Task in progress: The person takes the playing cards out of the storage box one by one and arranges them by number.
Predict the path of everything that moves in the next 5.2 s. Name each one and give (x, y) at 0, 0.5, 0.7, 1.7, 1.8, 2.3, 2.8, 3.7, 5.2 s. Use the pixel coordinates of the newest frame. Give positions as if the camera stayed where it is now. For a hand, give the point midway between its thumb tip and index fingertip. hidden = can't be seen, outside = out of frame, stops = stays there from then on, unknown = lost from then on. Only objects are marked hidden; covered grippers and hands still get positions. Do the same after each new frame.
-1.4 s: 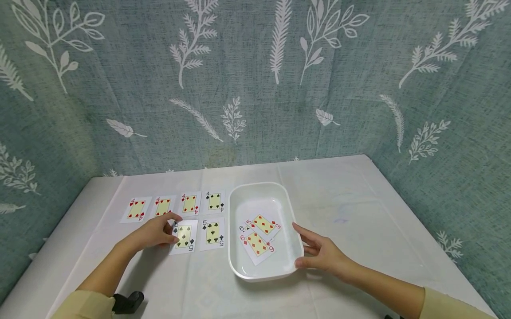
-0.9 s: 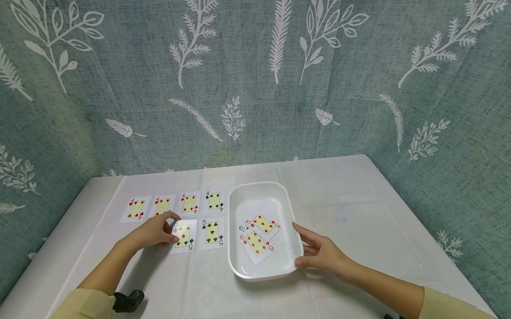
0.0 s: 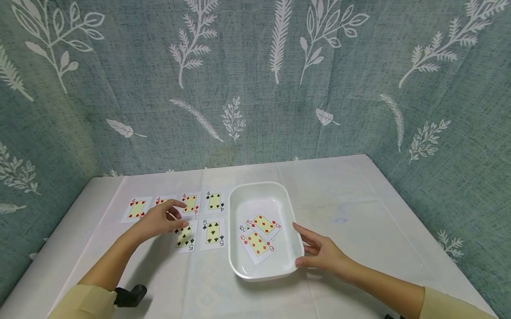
five of diamonds playing card: (263, 224) (263, 224) (263, 224) (263, 224) (263, 224) (263, 224) (263, 224) (262, 229) (258, 207)
left hand: (183, 215) (196, 202) (203, 197) (246, 204) (248, 207) (258, 222) (260, 225) (260, 224) (246, 197)

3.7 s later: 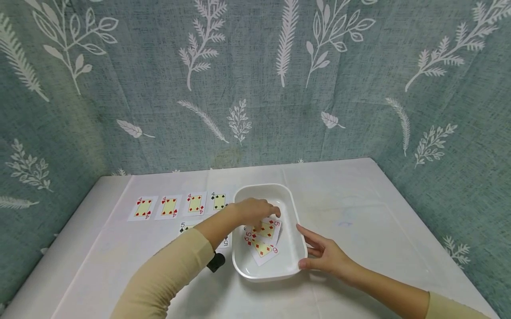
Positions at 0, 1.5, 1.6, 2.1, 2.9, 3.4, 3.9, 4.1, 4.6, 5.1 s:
five of diamonds playing card: (266, 229) (262, 207) (261, 207) (245, 203) (205, 210) (181, 222) (157, 237) (153, 238) (158, 238) (161, 237)
left hand: (264, 225) (251, 198) (249, 198) (233, 195) (194, 201) (168, 213) (147, 227) (143, 228) (149, 228) (151, 229)

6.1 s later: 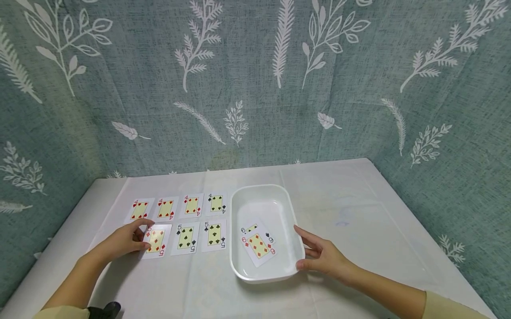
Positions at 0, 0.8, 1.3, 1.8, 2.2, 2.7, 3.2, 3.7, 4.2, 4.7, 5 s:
left hand: (148, 235) (151, 228) (162, 216) (181, 203) (196, 200) (221, 203) (247, 212) (259, 229) (259, 244) stops

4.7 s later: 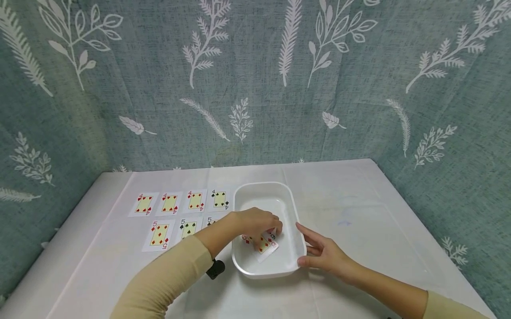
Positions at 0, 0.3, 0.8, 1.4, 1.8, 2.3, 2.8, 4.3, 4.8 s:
six of diamonds playing card: (262, 244) (261, 243) (262, 232) (261, 221) (259, 219) (243, 213) (223, 212) (213, 265) (214, 268)
left hand: (263, 242) (261, 240) (262, 225) (253, 212) (250, 209) (231, 204) (211, 206) (202, 253) (204, 256)

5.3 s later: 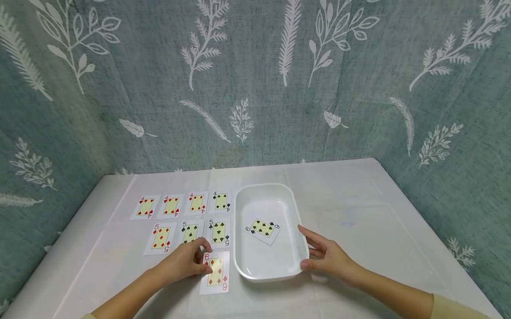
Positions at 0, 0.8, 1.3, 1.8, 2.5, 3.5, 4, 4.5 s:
left hand: (206, 260) (210, 251) (220, 235) (235, 229) (254, 224) (261, 223) (261, 231) (264, 227)

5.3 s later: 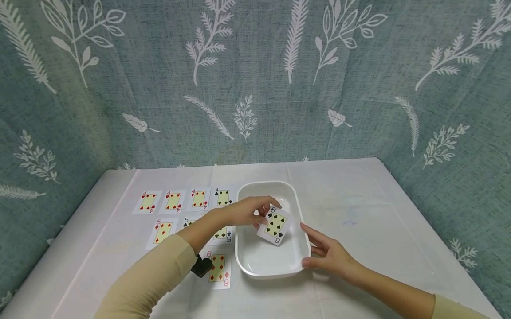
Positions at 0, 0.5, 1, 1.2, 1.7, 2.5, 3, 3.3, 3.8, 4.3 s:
six of spades playing card: (274, 225) (272, 222) (261, 221) (254, 223) (230, 232) (190, 259) (183, 269) stops
left hand: (268, 215) (264, 211) (249, 211) (241, 213) (219, 220) (179, 246) (173, 257) (175, 258) stops

